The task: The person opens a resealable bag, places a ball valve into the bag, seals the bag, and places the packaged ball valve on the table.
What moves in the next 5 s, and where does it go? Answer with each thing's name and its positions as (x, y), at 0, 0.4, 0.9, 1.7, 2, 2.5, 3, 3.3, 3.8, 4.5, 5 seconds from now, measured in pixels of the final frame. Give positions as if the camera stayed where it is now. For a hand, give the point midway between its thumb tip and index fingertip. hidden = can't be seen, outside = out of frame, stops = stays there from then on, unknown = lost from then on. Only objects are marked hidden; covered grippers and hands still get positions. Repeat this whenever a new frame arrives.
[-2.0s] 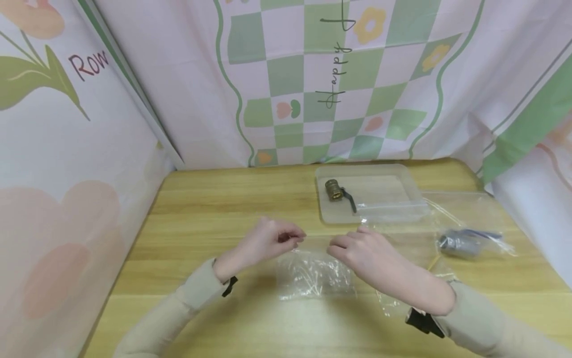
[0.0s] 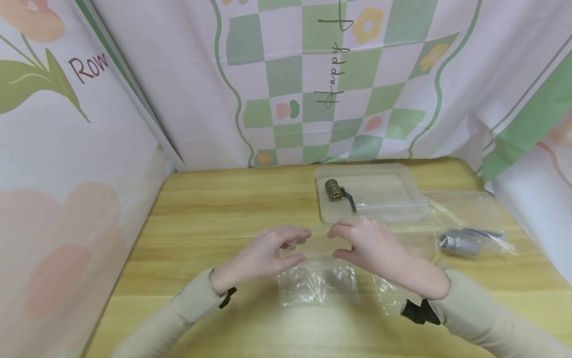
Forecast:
brass ball valve with dark handle: (336, 191) (336, 191) (336, 191) (336, 191) (336, 191) (336, 191) (333, 191) (333, 190) (329, 189) (331, 175) (328, 179)
right hand: (344, 245) (346, 238) (357, 197) (359, 181) (359, 186) (360, 198) (362, 197) (358, 198) (354, 198) (355, 183) (355, 191)

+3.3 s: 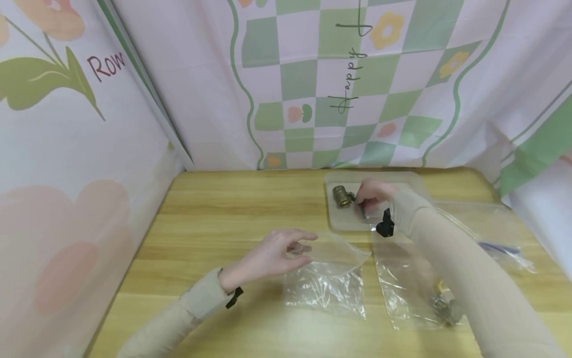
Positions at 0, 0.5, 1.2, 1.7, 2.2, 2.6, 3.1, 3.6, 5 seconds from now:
brass ball valve with dark handle: (345, 197) (341, 196) (345, 182) (344, 188) (339, 199) (333, 209) (328, 230) (325, 240) (328, 262)
right hand: (369, 205) (364, 205) (367, 190) (368, 198) (363, 211) (359, 221) (356, 228) (352, 232) (354, 249)

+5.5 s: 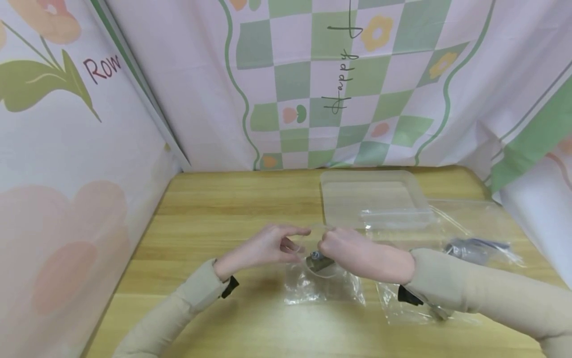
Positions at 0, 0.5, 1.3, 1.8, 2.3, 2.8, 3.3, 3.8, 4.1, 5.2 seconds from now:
clear resealable plastic bag: (323, 271) (322, 273) (323, 273) (323, 272) (323, 269) (324, 267) (323, 258) (320, 250) stops
brass ball valve with dark handle: (319, 261) (318, 262) (325, 256) (324, 257) (323, 260) (322, 270) (322, 287) (314, 272) stops
left hand: (318, 246) (319, 247) (323, 246) (323, 247) (314, 236) (300, 231) (296, 217) (292, 213) (290, 209) (300, 213)
right hand: (343, 253) (339, 259) (352, 246) (375, 248) (375, 243) (378, 230) (383, 216) (384, 213) (378, 218) (364, 217)

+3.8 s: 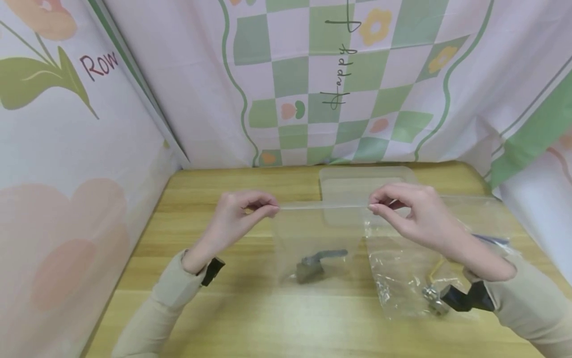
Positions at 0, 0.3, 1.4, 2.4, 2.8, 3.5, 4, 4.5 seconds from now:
left hand: (289, 209) (288, 206) (298, 209) (315, 209) (322, 209) (328, 211) (312, 209) (291, 209)
right hand: (382, 209) (376, 214) (362, 213) (347, 209) (340, 210) (334, 211) (354, 204) (371, 207)

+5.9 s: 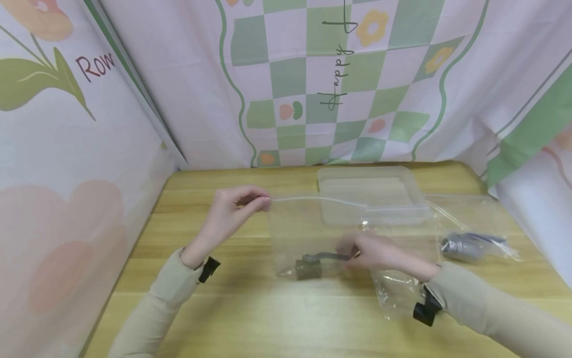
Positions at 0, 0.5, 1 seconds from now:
clear resealable plastic bag: (313, 240) (291, 232) (276, 220)
brass ball valve with dark handle: (310, 266) (296, 267) (280, 263)
left hand: (280, 201) (259, 190) (250, 175)
right hand: (352, 259) (336, 257) (321, 248)

